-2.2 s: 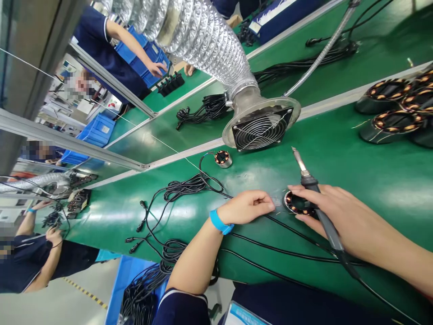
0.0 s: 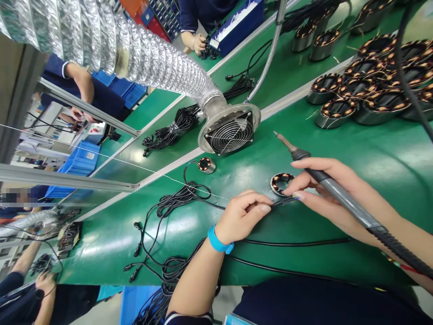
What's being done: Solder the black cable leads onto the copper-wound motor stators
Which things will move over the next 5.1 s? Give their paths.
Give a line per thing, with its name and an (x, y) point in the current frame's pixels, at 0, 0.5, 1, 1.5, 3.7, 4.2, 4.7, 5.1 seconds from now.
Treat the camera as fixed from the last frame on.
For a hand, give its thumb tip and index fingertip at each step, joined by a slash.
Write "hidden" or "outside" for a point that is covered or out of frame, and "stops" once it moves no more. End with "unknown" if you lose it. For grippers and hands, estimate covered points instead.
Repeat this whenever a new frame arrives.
soldering iron: (326, 183) (315, 193) (328, 189) (327, 204) (308, 189) (305, 190) (303, 190) (302, 191)
left hand: (272, 205)/(274, 208) (281, 203)/(278, 221) (263, 190)/(262, 193) (259, 186)/(259, 189) (259, 188)/(257, 190) (259, 190)/(257, 193) (259, 188)/(257, 191) (265, 188)/(264, 193)
right hand: (294, 189)/(290, 170) (287, 197)/(283, 179) (305, 190)/(291, 164) (315, 207)/(313, 202) (286, 183)/(277, 166) unknown

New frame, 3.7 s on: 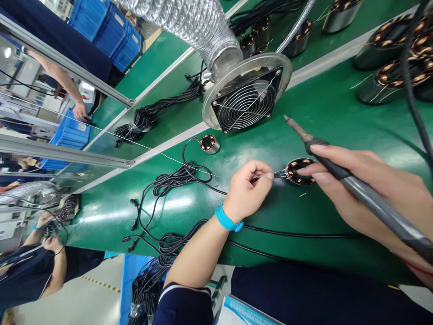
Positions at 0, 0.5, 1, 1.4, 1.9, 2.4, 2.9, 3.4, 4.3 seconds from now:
soldering iron: (348, 181) (344, 181) (340, 181) (337, 181) (358, 181) (377, 222) (372, 221) (370, 221) (371, 190)
left hand: (272, 174)/(269, 176) (272, 176)/(269, 179) (273, 173)/(269, 177) (282, 175)/(279, 181) (277, 181)/(277, 187) (276, 180)/(278, 186) (278, 180)/(279, 186) stops

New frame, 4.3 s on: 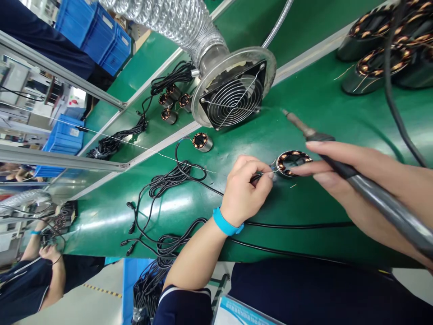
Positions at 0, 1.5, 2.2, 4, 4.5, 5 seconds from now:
soldering iron: (352, 176) (323, 189) (317, 185) (366, 212) (366, 193) (330, 175)
copper-wound motor stator: (293, 164) (288, 163) (284, 168) (295, 165) stops
coiled black power cable: (169, 180) (158, 184) (162, 184) (172, 180) (171, 181) (166, 183)
left hand: (269, 172)/(270, 177) (280, 182)/(284, 178) (266, 177)/(270, 180) (272, 175)/(275, 180) (273, 175)/(276, 180) (273, 177)/(268, 171)
right hand: (314, 174)/(299, 147) (294, 174)/(286, 157) (294, 176)/(280, 164) (348, 213)/(350, 209) (327, 187)/(310, 165) (301, 168)/(286, 153)

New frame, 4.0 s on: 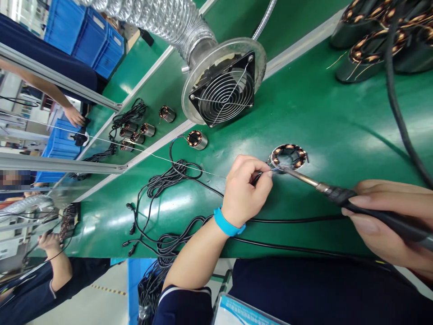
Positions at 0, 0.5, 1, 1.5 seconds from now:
soldering iron: (359, 204) (358, 184) (322, 167) (312, 167)
copper-wound motor stator: (288, 158) (288, 158) (285, 159) (288, 169)
left hand: (266, 170)/(269, 175) (267, 170)/(270, 175) (267, 172)/(262, 166) (275, 169)/(260, 173)
right hand: (340, 205)/(344, 202) (319, 180)/(302, 158) (294, 162)/(278, 147) (284, 169)/(269, 150)

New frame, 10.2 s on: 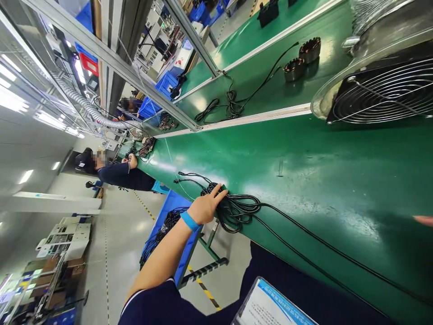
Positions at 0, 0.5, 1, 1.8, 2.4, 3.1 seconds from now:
copper-wound motor stator: hidden hidden hidden (404, 203) (414, 206) (409, 205)
bundle of black power cables: (233, 209) (227, 164) stops
thin silver solder wire: (169, 153) (169, 153) (242, 144) (257, 126) (296, 106) (283, 114)
left hand: (207, 209)/(224, 191) (212, 165)/(216, 153) (320, 218)/(328, 222) (369, 168)/(368, 175) (422, 179)/(376, 185) (412, 194)/(371, 197)

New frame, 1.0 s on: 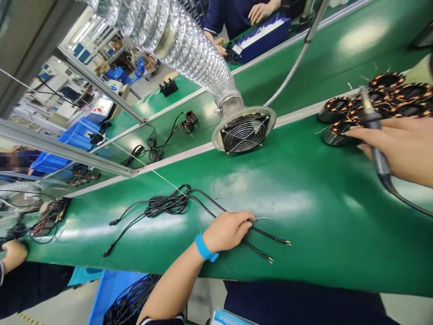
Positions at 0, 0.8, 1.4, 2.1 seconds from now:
soldering iron: (376, 144) (292, 205) (294, 202) (294, 202)
copper-wound motor stator: (340, 134) (272, 197) stops
thin silver solder wire: (173, 186) (175, 172) (192, 159) (186, 164)
left hand: (249, 225)/(255, 225) (255, 179)/(256, 183) (269, 182)/(260, 189) (271, 191)/(262, 198)
right hand: (369, 147)/(349, 135) (274, 204)/(266, 190) (281, 200)/(269, 188) (277, 202)/(267, 186)

